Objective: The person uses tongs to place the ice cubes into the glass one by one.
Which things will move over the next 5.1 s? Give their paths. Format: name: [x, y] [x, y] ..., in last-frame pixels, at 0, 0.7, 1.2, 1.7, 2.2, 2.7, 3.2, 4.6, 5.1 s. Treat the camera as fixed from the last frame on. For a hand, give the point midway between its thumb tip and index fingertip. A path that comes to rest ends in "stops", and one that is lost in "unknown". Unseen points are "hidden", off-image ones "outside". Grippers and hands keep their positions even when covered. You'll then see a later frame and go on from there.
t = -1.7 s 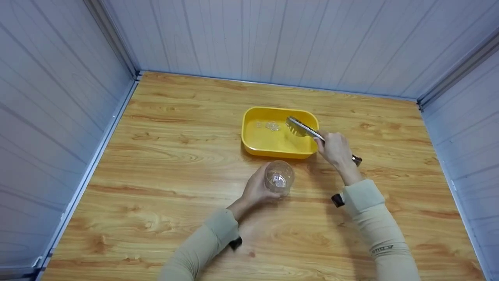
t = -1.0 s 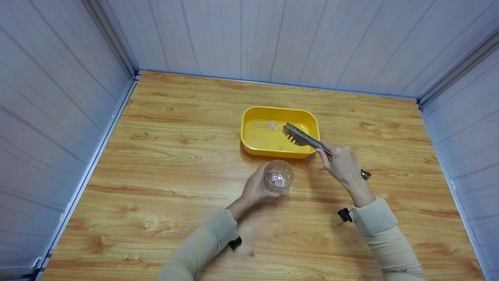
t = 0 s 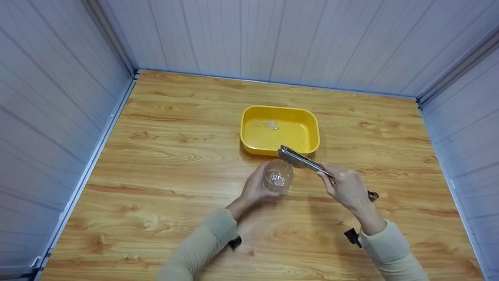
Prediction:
metal tongs: [321, 170] [322, 180] [322, 181] [322, 180] [321, 174] [320, 165] [318, 156] [308, 140] [307, 138]
clear ice cube: [282, 154] [281, 165] [281, 167] [270, 177] stops
right hand: [317, 169] [315, 178] [316, 180] [316, 178] [315, 172] [315, 162] [313, 154] [305, 141] [303, 140]

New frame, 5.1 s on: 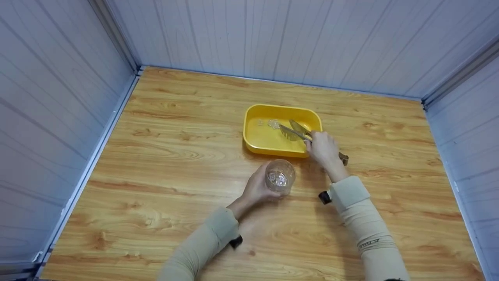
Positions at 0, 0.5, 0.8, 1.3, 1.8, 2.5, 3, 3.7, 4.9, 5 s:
metal tongs: [310, 138] [307, 136] [306, 135] [306, 134] [306, 133] [305, 133] [307, 134] [313, 136] [321, 144] [322, 145]
clear ice cube: [278, 126] hidden hidden hidden hidden [281, 124] [282, 124] [286, 124] [291, 128] [291, 129]
right hand: [307, 140] [304, 136] [303, 135] [302, 133] [301, 132] [300, 133] [301, 134] [306, 135] [316, 143] [317, 145]

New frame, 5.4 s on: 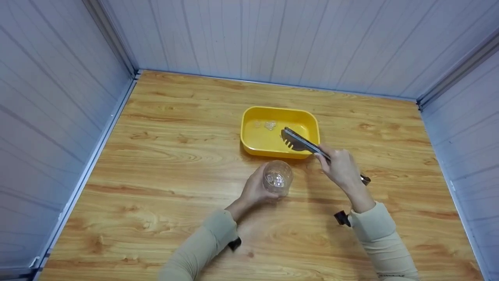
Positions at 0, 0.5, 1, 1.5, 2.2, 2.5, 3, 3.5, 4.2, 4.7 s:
metal tongs: [321, 153] [322, 165] [322, 175] [322, 182] [321, 183] [321, 181] [320, 177] [319, 169] [314, 154] [309, 147]
clear ice cube: [286, 135] [283, 146] [280, 158] [278, 165] [278, 167] [276, 182] hidden hidden hidden hidden
right hand: [313, 151] [314, 163] [312, 173] [311, 179] [311, 180] [311, 178] [310, 175] [311, 165] [307, 151] [302, 144]

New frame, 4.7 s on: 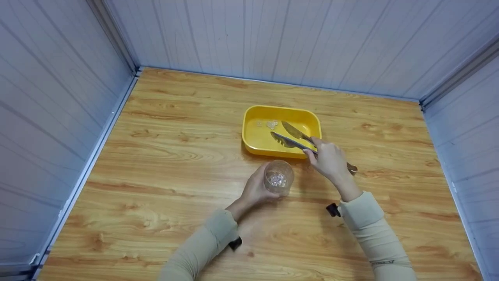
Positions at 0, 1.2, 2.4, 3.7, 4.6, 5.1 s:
metal tongs: [311, 147] [300, 136] [297, 134] [300, 133] [304, 135] [308, 137]
right hand: [304, 144] [294, 136] [291, 134] [293, 134] [297, 135] [301, 137]

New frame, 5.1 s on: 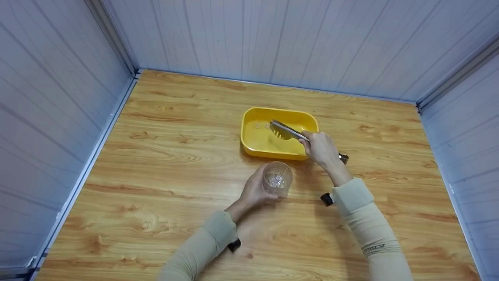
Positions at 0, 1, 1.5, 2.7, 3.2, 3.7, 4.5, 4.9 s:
metal tongs: [306, 139] [315, 156] [318, 169] [321, 182] [321, 181] [320, 178] [316, 167] [315, 161]
clear ice cube: [274, 126] [277, 140] [276, 153] [277, 167] [276, 179] hidden hidden hidden
right hand: [299, 138] [307, 154] [310, 168] [312, 179] [311, 180] [310, 176] [307, 163] [306, 157]

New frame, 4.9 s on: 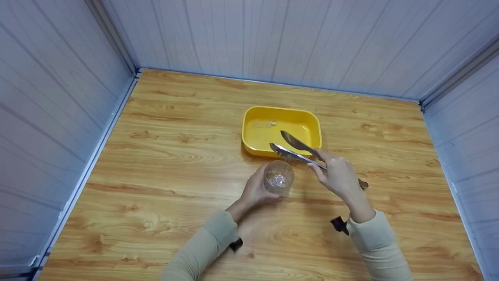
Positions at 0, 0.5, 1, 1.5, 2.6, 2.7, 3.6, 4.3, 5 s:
metal tongs: [317, 160] [312, 153] [306, 148] [303, 145] [296, 137] stops
right hand: [308, 157] [305, 149] [299, 147] [297, 144] [291, 137] [290, 137] stops

